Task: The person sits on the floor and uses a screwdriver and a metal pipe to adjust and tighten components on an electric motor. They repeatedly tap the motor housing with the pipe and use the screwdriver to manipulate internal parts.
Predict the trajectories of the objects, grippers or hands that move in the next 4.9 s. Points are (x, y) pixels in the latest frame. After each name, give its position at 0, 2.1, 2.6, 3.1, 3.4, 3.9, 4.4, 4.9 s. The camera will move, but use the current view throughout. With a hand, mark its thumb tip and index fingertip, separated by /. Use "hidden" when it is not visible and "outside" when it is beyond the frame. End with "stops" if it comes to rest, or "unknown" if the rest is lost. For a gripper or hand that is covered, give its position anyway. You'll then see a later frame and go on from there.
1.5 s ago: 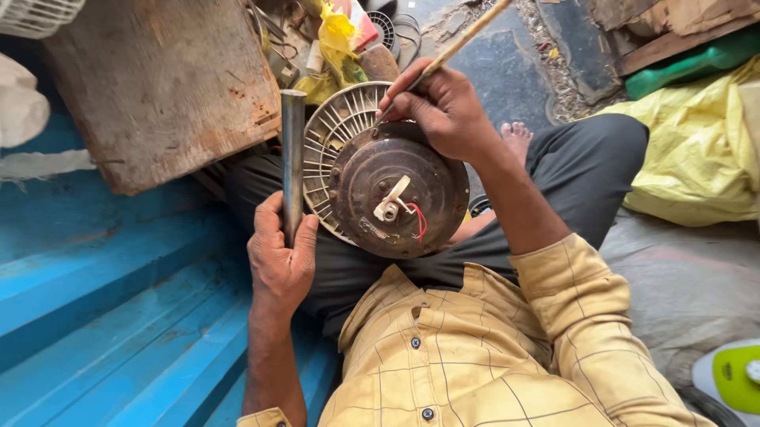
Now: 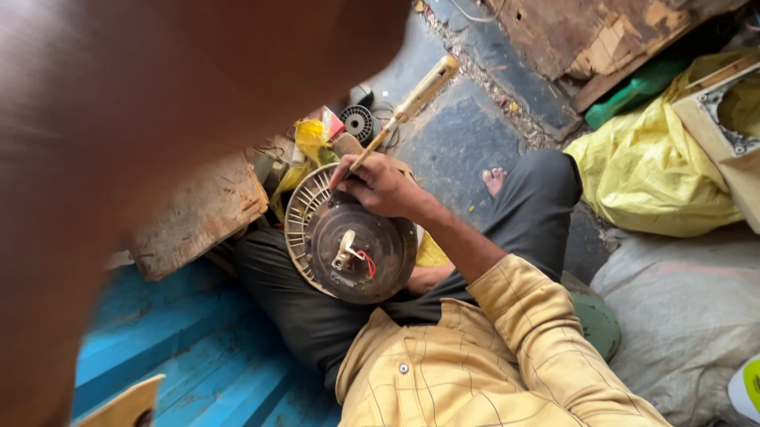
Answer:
long screwdriver with cream handle: (393, 123) (391, 119) (386, 101) (392, 92) (399, 90) (347, 109) (335, 120) (328, 133)
metal pipe: hidden hidden hidden hidden (253, 259) (325, 285) (286, 339) (286, 339)
round brown fan motor with red wires: (359, 247) (359, 247) (359, 247) (359, 247) (359, 247) (359, 247) (359, 247) (375, 239)
right hand: (339, 187)/(335, 186) (344, 184)/(338, 183) (345, 180)/(339, 179) (343, 175)/(336, 174) (350, 178)/(338, 175) (324, 182)/(316, 184) (319, 184)/(312, 185) (324, 185)/(306, 188)

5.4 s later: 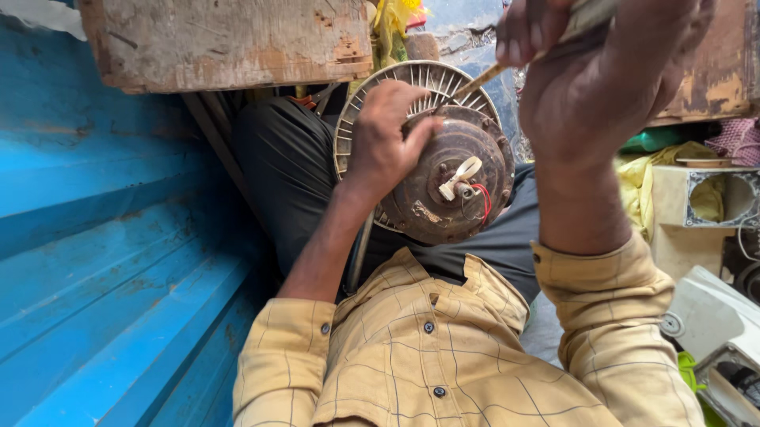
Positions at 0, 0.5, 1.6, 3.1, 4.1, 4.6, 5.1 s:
long screwdriver with cream handle: (511, 62) (472, 55) (533, 78) hidden (518, 79) (533, 68) (497, 88)
round brown fan motor with red wires: (449, 176) (447, 165) (450, 165) (444, 168) (471, 213) (468, 209) (481, 223)
left hand: (442, 126)/(422, 91) (458, 155)/(402, 85) (459, 151)/(414, 95) (454, 152)/(419, 97) (437, 104)/(431, 94) (425, 126)/(413, 122) (430, 133)/(423, 88)
right hand: (675, 5)/(580, 13) (609, 11)/(531, 40) (746, 52)/(659, 68) (572, 23)/(511, 24) (433, 1)/(463, 87) (430, 44)/(431, 28) (404, 110)/(426, 70)

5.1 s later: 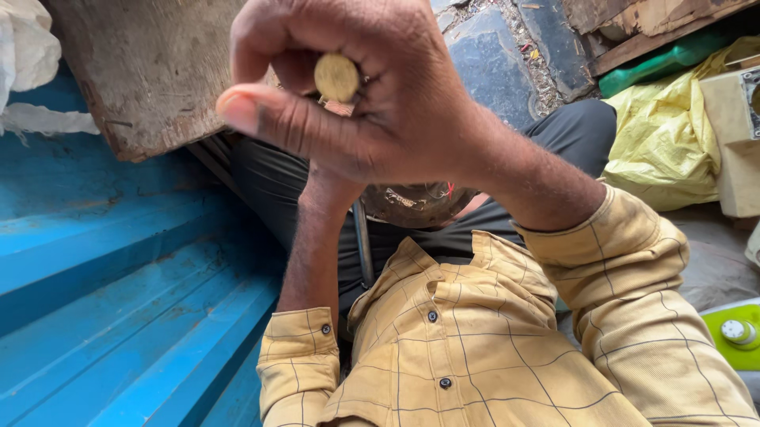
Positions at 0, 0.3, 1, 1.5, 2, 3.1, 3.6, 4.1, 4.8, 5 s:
long screwdriver with cream handle: (337, 78) (280, 100) (277, 192) (278, 194) (278, 193) (310, 102) (311, 78) (314, 23) (325, 86) (311, 48)
round brown fan motor with red wires: (418, 192) (416, 165) (414, 153) (415, 155) (417, 154) (416, 149) (417, 163) stops
left hand: (390, 123)/(371, 85) (377, 104)/(375, 99) (354, 117)/(351, 119) (363, 122)/(361, 122) (362, 113)/(359, 111) (388, 90)/(372, 94) (385, 68)/(374, 60) (263, 42)/(297, 59) (374, 87)/(373, 63) (373, 71)/(358, 34)
right hand: (260, 119)/(272, 83) (370, 103)/(369, 33) (463, 107)/(460, 99) (469, 106)/(464, 101) (471, 104)/(464, 101) (447, 96)/(465, 57) (242, 33)/(308, 71) (268, 10)/(317, 49) (235, 132)/(269, 103) (231, 57)/(262, 44)

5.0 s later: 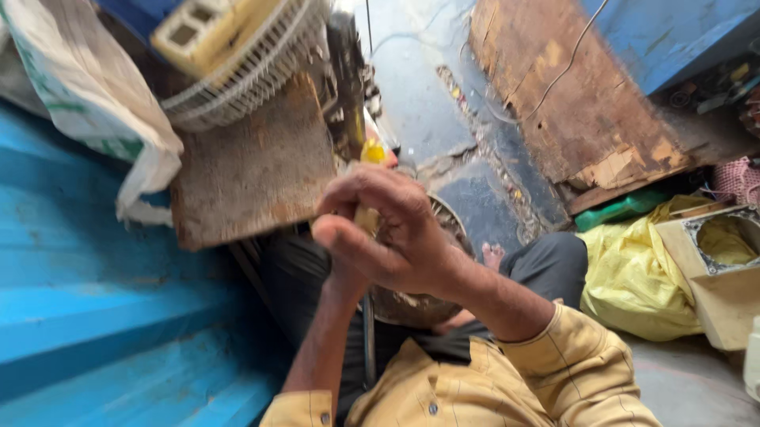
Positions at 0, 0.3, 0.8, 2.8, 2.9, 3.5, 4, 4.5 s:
long screwdriver with cream handle: (367, 221) (378, 252) (551, 232) (684, 195) (666, 207) (487, 313) (497, 249) (481, 217)
metal pipe: (368, 337) (368, 337) (368, 337) (368, 337) (368, 337) (368, 337) (368, 337) (360, 307)
round brown fan motor with red wires: (416, 291) (416, 291) (420, 280) (402, 283) (402, 283) (417, 277) stops
left hand: (394, 222)/(385, 197) (387, 238)/(399, 223) (393, 232)/(402, 231) (316, 276)/(311, 260) (331, 271)/(325, 252) (375, 239)/(369, 218) (360, 310)/(351, 292) (377, 338)/(354, 305)
right hand: (325, 225)/(336, 214) (321, 273)/(343, 261) (503, 214)/(509, 224) (707, 126)/(703, 121) (661, 164)/(656, 156) (459, 307)/(475, 275) (453, 235)/(439, 216) (568, 198)/(551, 186)

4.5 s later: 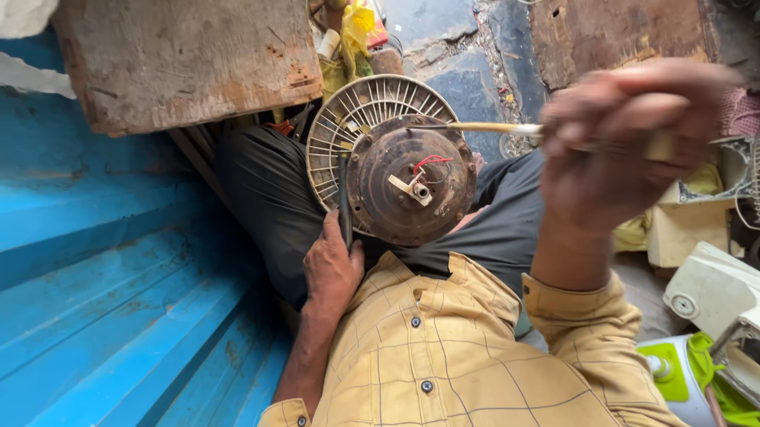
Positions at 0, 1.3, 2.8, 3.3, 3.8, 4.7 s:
long screwdriver with cream handle: (532, 129) (499, 134) (484, 109) (516, 102) (332, 334) (341, 331)
metal pipe: (344, 211) (325, 123) (323, 194) (306, 193) (273, 284) (240, 383)
round brown fan motor with red wires: (411, 180) (404, 181) (404, 152) (404, 141) stops
left hand: (359, 242)/(336, 208) (341, 149)/(335, 140) (361, 193)/(343, 205) (329, 186)/(326, 184) (281, 292)/(275, 256) (302, 408)/(239, 394)
right hand: (668, 119)/(636, 99) (484, 135)/(485, 139) (463, 107)/(455, 110) (490, 98)/(487, 103) (303, 325)/(330, 301) (307, 318)/(352, 308)

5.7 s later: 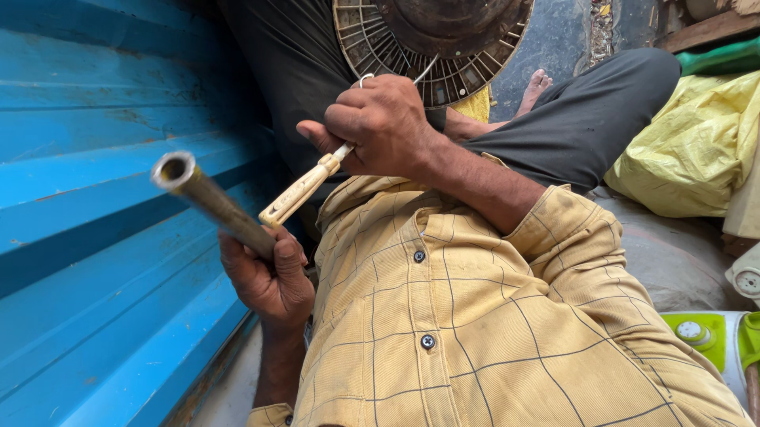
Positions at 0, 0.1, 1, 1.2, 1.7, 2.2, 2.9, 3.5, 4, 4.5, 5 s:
long screwdriver with cream handle: (338, 154) (342, 149) (348, 159) (347, 160) (355, 149) (363, 137) (348, 173) (358, 158) (368, 151) (376, 133) (363, 156)
metal pipe: (226, 216) (214, 221) (174, 259) (190, 246) (233, 245) (188, 414) (185, 242) (225, 222) (257, 228) (198, 385) (218, 195)
left hand: (291, 243)/(224, 217) (277, 252)/(219, 233) (255, 275)/(200, 252) (268, 266)/(205, 243) (295, 261)/(230, 241) (269, 280)/(237, 268) (261, 257)/(189, 239) (279, 242)/(209, 234) (299, 246)/(233, 237) (224, 350)/(144, 347) (274, 225)/(212, 207)
right hand: (300, 130)/(357, 140) (301, 124)/(358, 134) (316, 127)/(367, 144) (316, 132)/(367, 146) (322, 134)/(379, 140) (328, 129)/(388, 126) (318, 167)/(369, 160) (327, 154)/(379, 150) (334, 151)/(391, 144) (337, 141)/(395, 131) (330, 152)/(376, 147)

